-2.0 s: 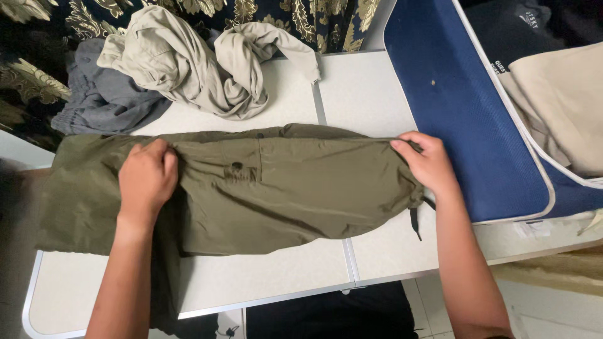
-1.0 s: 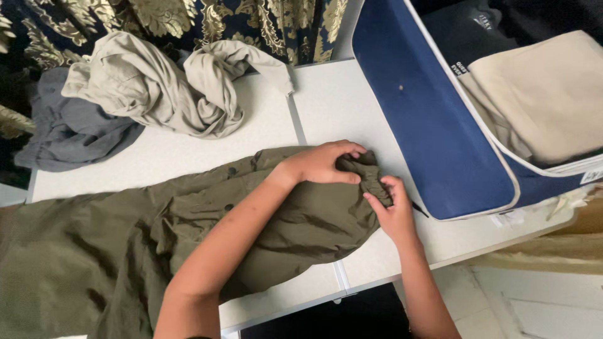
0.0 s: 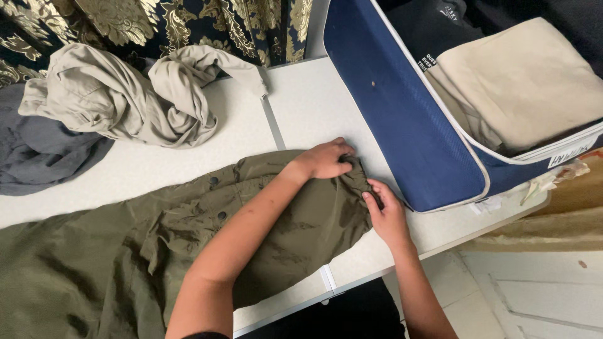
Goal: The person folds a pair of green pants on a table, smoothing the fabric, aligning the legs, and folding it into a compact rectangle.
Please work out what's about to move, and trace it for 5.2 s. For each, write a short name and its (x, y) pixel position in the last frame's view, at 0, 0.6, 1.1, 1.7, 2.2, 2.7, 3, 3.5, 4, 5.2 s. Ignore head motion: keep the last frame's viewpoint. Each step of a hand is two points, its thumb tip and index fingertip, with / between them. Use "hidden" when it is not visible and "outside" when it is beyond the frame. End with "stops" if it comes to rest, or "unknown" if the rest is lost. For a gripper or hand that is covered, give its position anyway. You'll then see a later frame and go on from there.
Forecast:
olive green pants: (188, 245) (195, 243) (177, 246) (191, 248) (189, 241) (189, 239) (187, 246) (201, 238) (202, 236) (205, 234)
left hand: (346, 167)/(353, 154) (355, 160)/(351, 155) (276, 183)/(278, 157) (136, 230)/(134, 219) (135, 209)/(135, 206) (139, 210)/(127, 208) (156, 288)/(114, 278) (164, 325)/(158, 306) (54, 283)/(45, 256) (242, 172)/(237, 149)
right hand: (365, 194)/(369, 181) (376, 201)/(382, 189) (369, 188)/(378, 174) (297, 166)/(298, 159) (296, 151)/(300, 147) (291, 150)/(288, 142) (273, 267)/(266, 240) (305, 260)/(291, 238) (319, 241)/(308, 225) (356, 199)/(364, 188)

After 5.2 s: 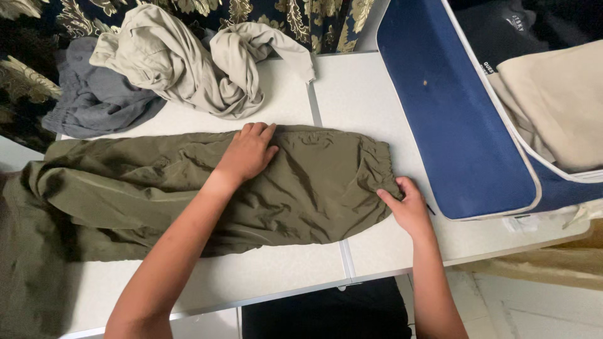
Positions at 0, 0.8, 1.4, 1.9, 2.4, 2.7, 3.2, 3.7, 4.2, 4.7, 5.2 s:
olive green pants: (231, 202) (233, 197) (235, 209) (235, 183) (238, 190) (240, 189) (239, 191) (236, 190) (234, 193) stops
left hand: (276, 147)/(274, 125) (276, 140)/(258, 135) (268, 158)/(259, 156) (257, 221)/(253, 205) (293, 254)/(270, 250) (288, 248)/(277, 254) (295, 277)/(287, 271) (268, 245)/(261, 253) (294, 274)/(283, 274) (292, 259)/(277, 250) (304, 270)/(297, 268)
right hand: (381, 192)/(389, 182) (351, 143)/(359, 143) (343, 165)/(346, 157) (289, 238)/(280, 234) (335, 230)/(334, 211) (342, 217)/(339, 209) (334, 230)/(334, 208) (344, 225)/(337, 218) (277, 206)/(269, 174) (243, 150)/(242, 138) (222, 130)/(223, 130)

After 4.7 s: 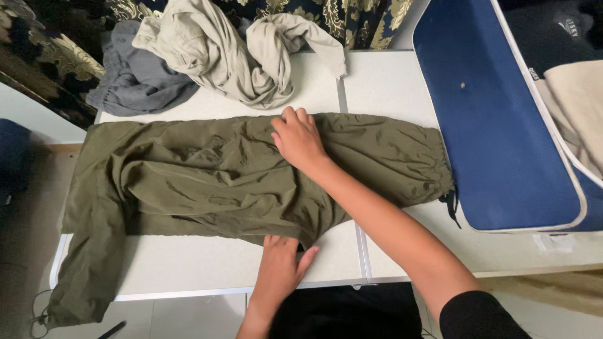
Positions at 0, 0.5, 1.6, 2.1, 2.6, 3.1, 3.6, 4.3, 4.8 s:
olive green pants: (259, 177) (259, 181) (253, 194) (254, 194) (252, 191) (249, 192) (249, 203) (254, 201) (249, 197)
left hand: (315, 249)/(301, 238) (324, 262)/(317, 259) (245, 246)/(241, 240) (160, 214)/(142, 192) (110, 201)/(111, 189) (192, 232)/(185, 238) (190, 233)/(183, 239) (188, 250)/(163, 256) (161, 251)/(153, 253)
right hand: (275, 137)/(275, 125) (255, 115)/(256, 116) (226, 129)/(234, 129) (224, 164)/(230, 147) (286, 256)/(291, 250) (269, 262)/(277, 250) (191, 170)/(190, 162) (178, 152)/(192, 144) (183, 141)/(197, 135)

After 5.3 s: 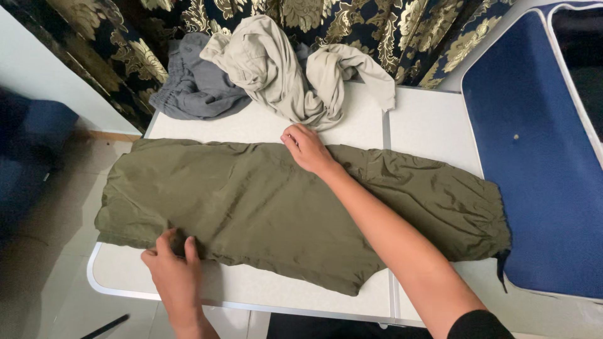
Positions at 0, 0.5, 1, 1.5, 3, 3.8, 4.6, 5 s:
olive green pants: (292, 207) (298, 199) (301, 201) (306, 199) (304, 194) (303, 197) (300, 196) (296, 202)
left hand: (188, 240)/(170, 231) (323, 192)/(311, 159) (339, 212)/(322, 177) (354, 287)/(350, 236) (331, 278)/(340, 265) (285, 242)/(285, 231) (213, 245)/(220, 230) (208, 231)/(215, 230)
right hand: (283, 136)/(286, 137) (346, 201)/(369, 165) (374, 223)/(381, 193) (381, 263)/(384, 229) (377, 264)/(373, 241) (362, 241)/(370, 243) (372, 232)/(378, 236) (369, 227)/(380, 231)

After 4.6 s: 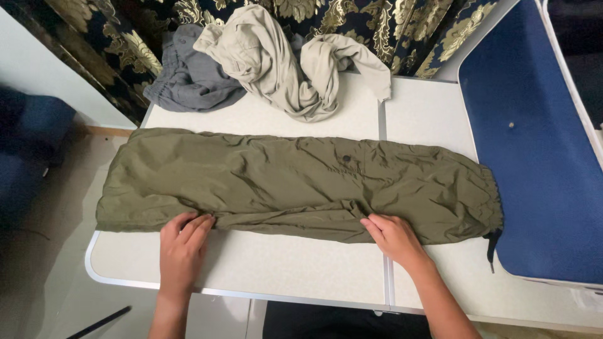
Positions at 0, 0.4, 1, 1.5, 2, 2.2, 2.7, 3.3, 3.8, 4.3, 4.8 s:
left hand: (206, 234)/(212, 219) (203, 222)/(210, 221) (253, 227)/(261, 219) (248, 230)/(259, 218) (345, 247)/(335, 219) (342, 249)/(337, 221) (268, 239)/(263, 210) (196, 240)/(201, 226) (184, 224)/(191, 213) (355, 268)/(354, 235) (346, 246)/(335, 214)
right hand: (365, 222)/(371, 226) (362, 218)/(373, 222) (328, 206)/(343, 209) (360, 215)/(365, 209) (364, 226)/(370, 227) (357, 230)/(357, 222) (323, 247)/(326, 214) (329, 232)/(328, 218) (337, 224)/(330, 214) (375, 244)/(374, 231) (467, 246)/(478, 235)

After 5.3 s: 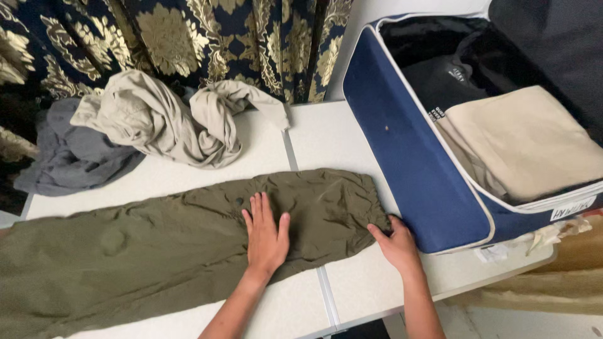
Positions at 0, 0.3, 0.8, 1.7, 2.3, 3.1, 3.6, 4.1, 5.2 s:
olive green pants: (193, 245) (202, 246) (232, 240) (219, 237) (185, 239) (183, 238) (185, 240) (190, 235) (180, 236)
left hand: (285, 214)/(262, 193) (297, 215)/(276, 194) (358, 212)/(336, 192) (327, 163)/(339, 164) (282, 200)/(260, 168) (265, 241)/(258, 228) (272, 243)/(258, 230) (266, 255)/(261, 241) (265, 262)/(254, 245)
right hand: (371, 227)/(381, 219) (392, 226)/(392, 210) (426, 224)/(447, 208) (380, 217)/(404, 197) (325, 270)/(321, 255) (284, 260)/(277, 236) (271, 196)/(268, 183) (257, 186)/(270, 182) (310, 278)/(308, 267)

